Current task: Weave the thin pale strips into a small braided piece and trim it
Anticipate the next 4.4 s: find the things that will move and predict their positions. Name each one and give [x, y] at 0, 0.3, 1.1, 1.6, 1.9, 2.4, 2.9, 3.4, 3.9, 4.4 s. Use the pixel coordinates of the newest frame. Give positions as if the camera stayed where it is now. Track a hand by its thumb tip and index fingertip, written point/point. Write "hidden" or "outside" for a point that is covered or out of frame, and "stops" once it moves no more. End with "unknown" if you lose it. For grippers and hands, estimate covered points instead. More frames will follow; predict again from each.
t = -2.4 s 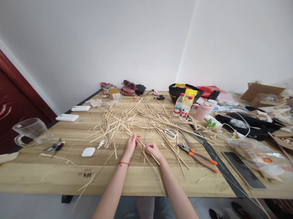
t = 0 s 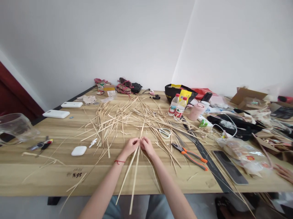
long thin pale strip: [139, 147] [140, 147] [139, 148] [140, 149] [141, 150] [140, 150] [140, 150] [141, 151] [142, 152] [141, 155]

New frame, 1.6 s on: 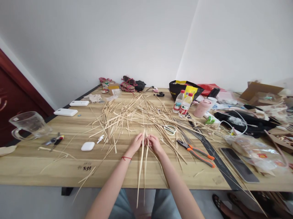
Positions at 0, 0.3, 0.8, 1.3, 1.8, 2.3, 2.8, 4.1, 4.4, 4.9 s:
long thin pale strip: [145, 144] [145, 145] [145, 146] [145, 146] [146, 146] [146, 148] [146, 150] [150, 153] stops
left hand: [144, 136]/[144, 140] [146, 138]/[144, 142] [146, 138]/[143, 142] [144, 137]/[143, 141] [147, 142]/[144, 145] [146, 137]/[144, 140] [144, 137]/[143, 140] [144, 135]/[143, 140] [146, 137]/[145, 141] [144, 138]/[143, 139]

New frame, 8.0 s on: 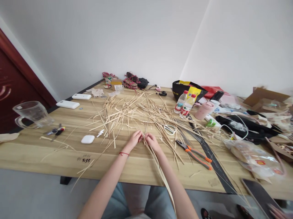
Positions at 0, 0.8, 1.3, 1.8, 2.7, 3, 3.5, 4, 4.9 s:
long thin pale strip: [152, 154] [160, 156] [154, 153] stops
right hand: [146, 137]/[146, 139] [152, 134]/[154, 138] [147, 139]/[147, 139] [149, 137]/[151, 140] [144, 136]/[144, 137] [144, 137]/[145, 137] [148, 137]/[148, 137] [144, 138]/[145, 139] [145, 137]/[145, 139]

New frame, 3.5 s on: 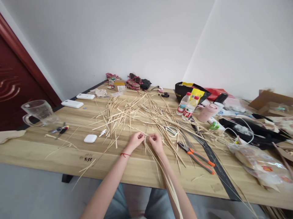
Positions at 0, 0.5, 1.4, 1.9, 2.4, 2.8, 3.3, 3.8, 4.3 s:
long thin pale strip: [157, 157] [156, 156] [157, 156] [157, 156] [158, 156] [158, 156] [161, 158] [163, 158] [138, 150]
left hand: [145, 137]/[145, 138] [144, 134]/[144, 136] [146, 136]/[145, 140] [146, 137]/[145, 138] [146, 138]/[145, 138] [146, 137]/[145, 139] [145, 137]/[144, 140] [143, 135]/[142, 138] [138, 130]/[136, 131]
right hand: [150, 138]/[150, 138] [146, 140]/[147, 140] [147, 138]/[147, 140] [147, 138]/[147, 139] [148, 141]/[148, 138] [147, 143]/[147, 138] [154, 133]/[155, 135] [160, 132]/[160, 134] [166, 131]/[165, 135]

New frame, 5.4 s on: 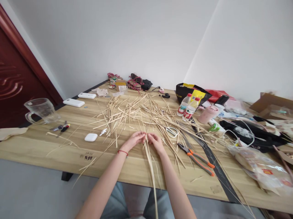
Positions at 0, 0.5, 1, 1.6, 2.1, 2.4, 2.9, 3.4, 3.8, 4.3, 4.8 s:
long thin pale strip: [148, 152] [149, 152] [149, 151] [150, 150] [149, 149] [150, 147] [150, 143] [151, 142] [152, 143] [150, 144] [153, 143]
left hand: [145, 136]/[147, 135] [146, 137]/[147, 137] [141, 130]/[143, 130] [141, 130]/[142, 133] [144, 135]/[145, 132] [142, 133]/[142, 130] [141, 133]/[142, 129] [147, 137]/[147, 136] [149, 137]/[148, 137] [146, 135]/[146, 138] [144, 134]/[144, 135]

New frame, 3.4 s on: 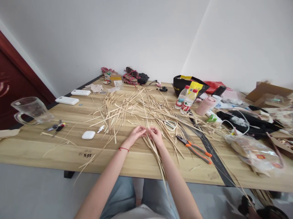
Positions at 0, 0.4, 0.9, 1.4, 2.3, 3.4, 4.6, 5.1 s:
long thin pale strip: [150, 136] [151, 137] [149, 138] [152, 137] [167, 135] [161, 133] [147, 135] [147, 135]
thin pale split strip: hidden hidden [147, 153] [145, 153] [130, 147] [124, 112] hidden hidden
left hand: [146, 131]/[146, 130] [147, 132]/[147, 131] [145, 130]/[145, 132] [142, 129]/[143, 130] [123, 120]/[126, 122] [120, 121]/[123, 117] [149, 134]/[148, 137] [149, 134]/[148, 137]
right hand: [149, 129]/[149, 130] [150, 128]/[150, 130] [148, 130]/[148, 132] [151, 128]/[152, 131] [168, 124]/[165, 126] [161, 124]/[161, 129] [149, 130]/[149, 133] [150, 130]/[150, 133]

